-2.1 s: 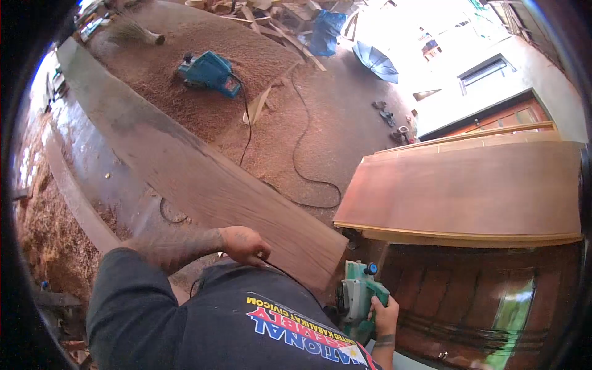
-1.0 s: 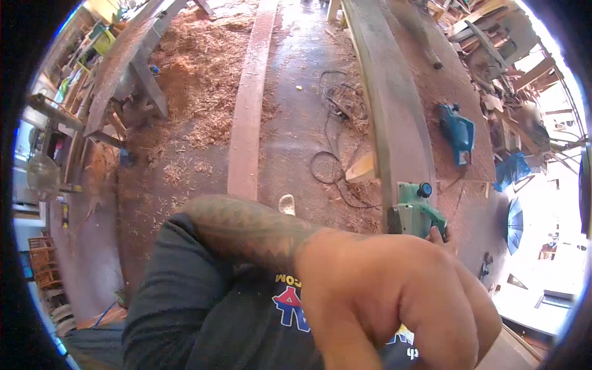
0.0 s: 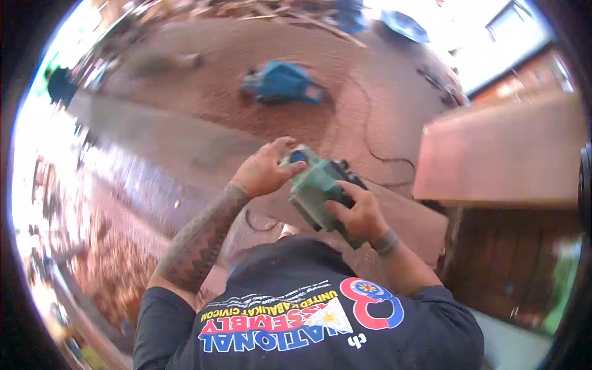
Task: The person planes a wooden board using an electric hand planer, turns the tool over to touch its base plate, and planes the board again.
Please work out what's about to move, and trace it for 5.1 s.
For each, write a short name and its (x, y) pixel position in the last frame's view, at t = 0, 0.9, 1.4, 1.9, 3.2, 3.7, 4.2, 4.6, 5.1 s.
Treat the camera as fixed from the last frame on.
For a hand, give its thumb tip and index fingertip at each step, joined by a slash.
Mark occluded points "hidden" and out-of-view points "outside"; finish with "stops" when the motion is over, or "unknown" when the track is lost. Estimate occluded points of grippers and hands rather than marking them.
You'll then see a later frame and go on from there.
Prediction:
green electric hand planer with black cord: (324, 192) (412, 269) (240, 155) (180, 149) (203, 145) (204, 147) (211, 155) (212, 157) (205, 160)
left hand: (299, 166)/(289, 144) (418, 265)/(421, 250) (225, 139)/(226, 139) (171, 137)/(173, 140) (185, 154)/(189, 152) (179, 165)/(186, 158) (176, 162)/(184, 155) (174, 162)/(180, 155) (173, 152)/(179, 148)
right hand: (329, 204)/(333, 186) (380, 298)/(404, 292) (234, 186)/(245, 157) (187, 166)/(199, 149) (200, 166)/(206, 159) (208, 175)/(210, 159) (224, 188)/(233, 181) (227, 203)/(237, 187) (247, 129)/(250, 136)

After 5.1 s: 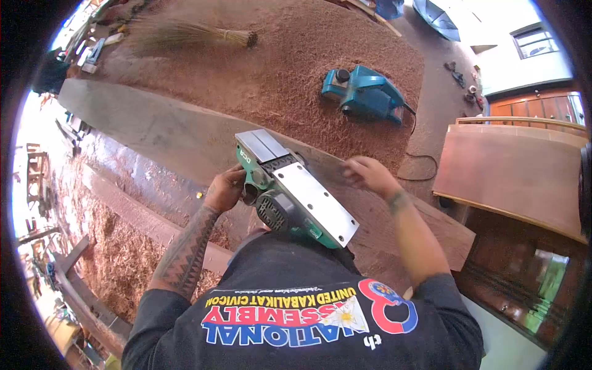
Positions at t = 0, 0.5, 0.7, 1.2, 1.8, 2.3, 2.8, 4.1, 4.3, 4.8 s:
green electric hand planer with black cord: (294, 192) (296, 181) (291, 179) (277, 185) (286, 173) (281, 175) (281, 176) (274, 172) stops
left hand: (245, 179)/(252, 174) (250, 176)/(253, 164) (249, 168)/(254, 154) (242, 188)/(246, 172) (261, 161)/(260, 146) (251, 149)/(262, 143) (253, 144)/(261, 147) (261, 155)/(254, 151) stops
right hand: (349, 164)/(345, 166) (297, 132)/(290, 149) (296, 122)/(287, 133) (271, 139)/(273, 135) (297, 122)/(289, 120) (302, 128)/(295, 123) (300, 127)/(293, 123) (296, 134)/(291, 127) (299, 136)/(292, 128) (300, 138)/(294, 128)

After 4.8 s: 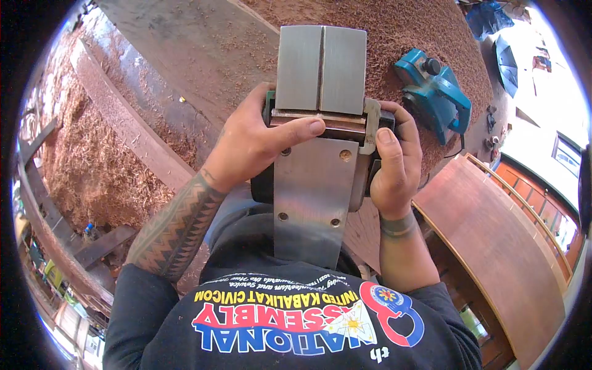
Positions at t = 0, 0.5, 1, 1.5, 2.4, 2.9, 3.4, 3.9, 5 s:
green electric hand planer with black cord: (317, 151) (322, 151) (324, 151) (328, 154) (327, 155) (328, 155) (326, 156) (324, 155) (331, 157)
left hand: (319, 125)/(296, 97) (323, 116)/(297, 98) (319, 113)/(297, 98) (321, 116)/(307, 101) (309, 101)/(301, 100) (317, 111)/(301, 105) (314, 110)/(301, 103) (323, 125)/(280, 61) (344, 193)/(350, 127)
right hand: (384, 129)/(378, 104) (395, 123)/(384, 104) (395, 129)/(383, 107) (395, 130)/(385, 108) (399, 139)/(383, 110) (395, 141)/(386, 109) (396, 139)/(385, 107) (390, 138)/(381, 108) (392, 142)/(385, 112)

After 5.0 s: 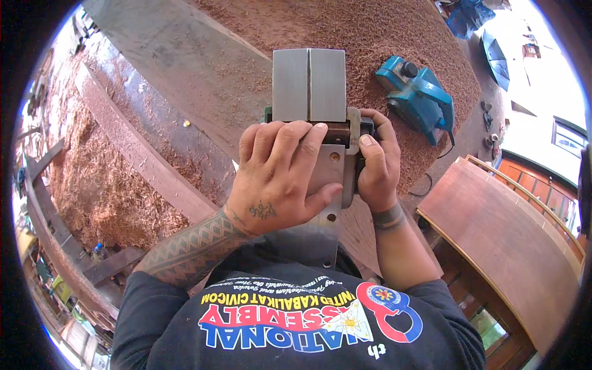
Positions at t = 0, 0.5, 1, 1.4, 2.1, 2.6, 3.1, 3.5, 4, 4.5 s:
green electric hand planer with black cord: (312, 157) (315, 158) (280, 135) (273, 129) (232, 120) (322, 220) (376, 341) (374, 343) (410, 331) (416, 313)
left hand: (326, 188)/(322, 128) (279, 214)/(243, 174) (290, 246)/(227, 171) (246, 210)/(222, 143) (179, 147)/(212, 153) (262, 215)/(278, 219) (386, 332)/(398, 322) (384, 332)/(389, 325) (407, 306)/(423, 297) (333, 246)/(317, 233)
right hand: (366, 139)/(358, 115) (374, 136)/(362, 116) (323, 123)/(338, 104) (328, 120)/(339, 106) (272, 125)/(271, 120) (356, 253)/(382, 221) (371, 345)/(393, 337) (370, 353)/(385, 345) (410, 338)/(417, 332) (426, 310)/(426, 308)

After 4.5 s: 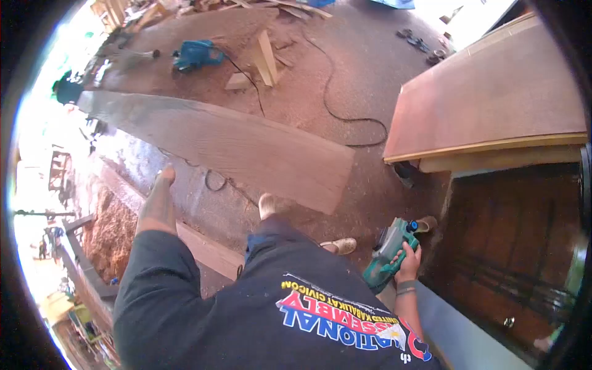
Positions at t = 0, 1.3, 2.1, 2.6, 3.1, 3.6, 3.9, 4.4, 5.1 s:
green electric hand planer with black cord: (390, 253) (364, 237) (368, 228) (367, 227) (368, 228) (402, 206) (436, 187) (364, 179) (235, 114)
left hand: (180, 163)/(174, 162) (339, 164)/(308, 144) (324, 165)/(298, 148) (300, 167)/(284, 164) (297, 167)/(275, 155) (325, 166)/(304, 146) (391, 234)/(389, 208) (271, 231)/(267, 227) (216, 172)/(221, 175)
right hand: (406, 241)/(409, 238) (362, 228)/(367, 228) (361, 226)/(369, 222) (359, 227)/(366, 222) (360, 227)/(369, 222) (402, 206)/(405, 193) (458, 172)/(447, 157) (381, 148)/(380, 163) (228, 99)/(239, 110)

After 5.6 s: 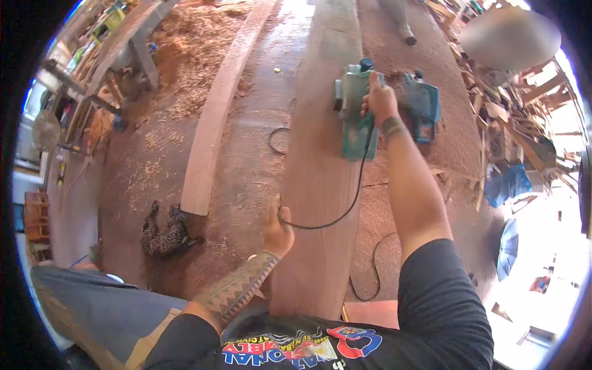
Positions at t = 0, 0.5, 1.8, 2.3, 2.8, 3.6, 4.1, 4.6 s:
green electric hand planer with black cord: (358, 109) (357, 113) (341, 62) (343, 67) (344, 291) (350, 53) (352, 106) (327, 316)
left hand: (287, 210)/(278, 197) (281, 208)/(280, 199) (303, 191)/(307, 179) (300, 190)/(294, 191) (294, 251)/(291, 242) (305, 181)/(305, 159) (271, 229)/(276, 222) (259, 249)/(263, 233)
right hand: (371, 70)/(365, 93) (371, 79)/(363, 96) (348, 27)/(345, 43) (347, 36)/(347, 51) (357, 319)/(351, 312) (357, 19)/(354, 32) (366, 76)/(362, 95) (346, 336)/(338, 329)

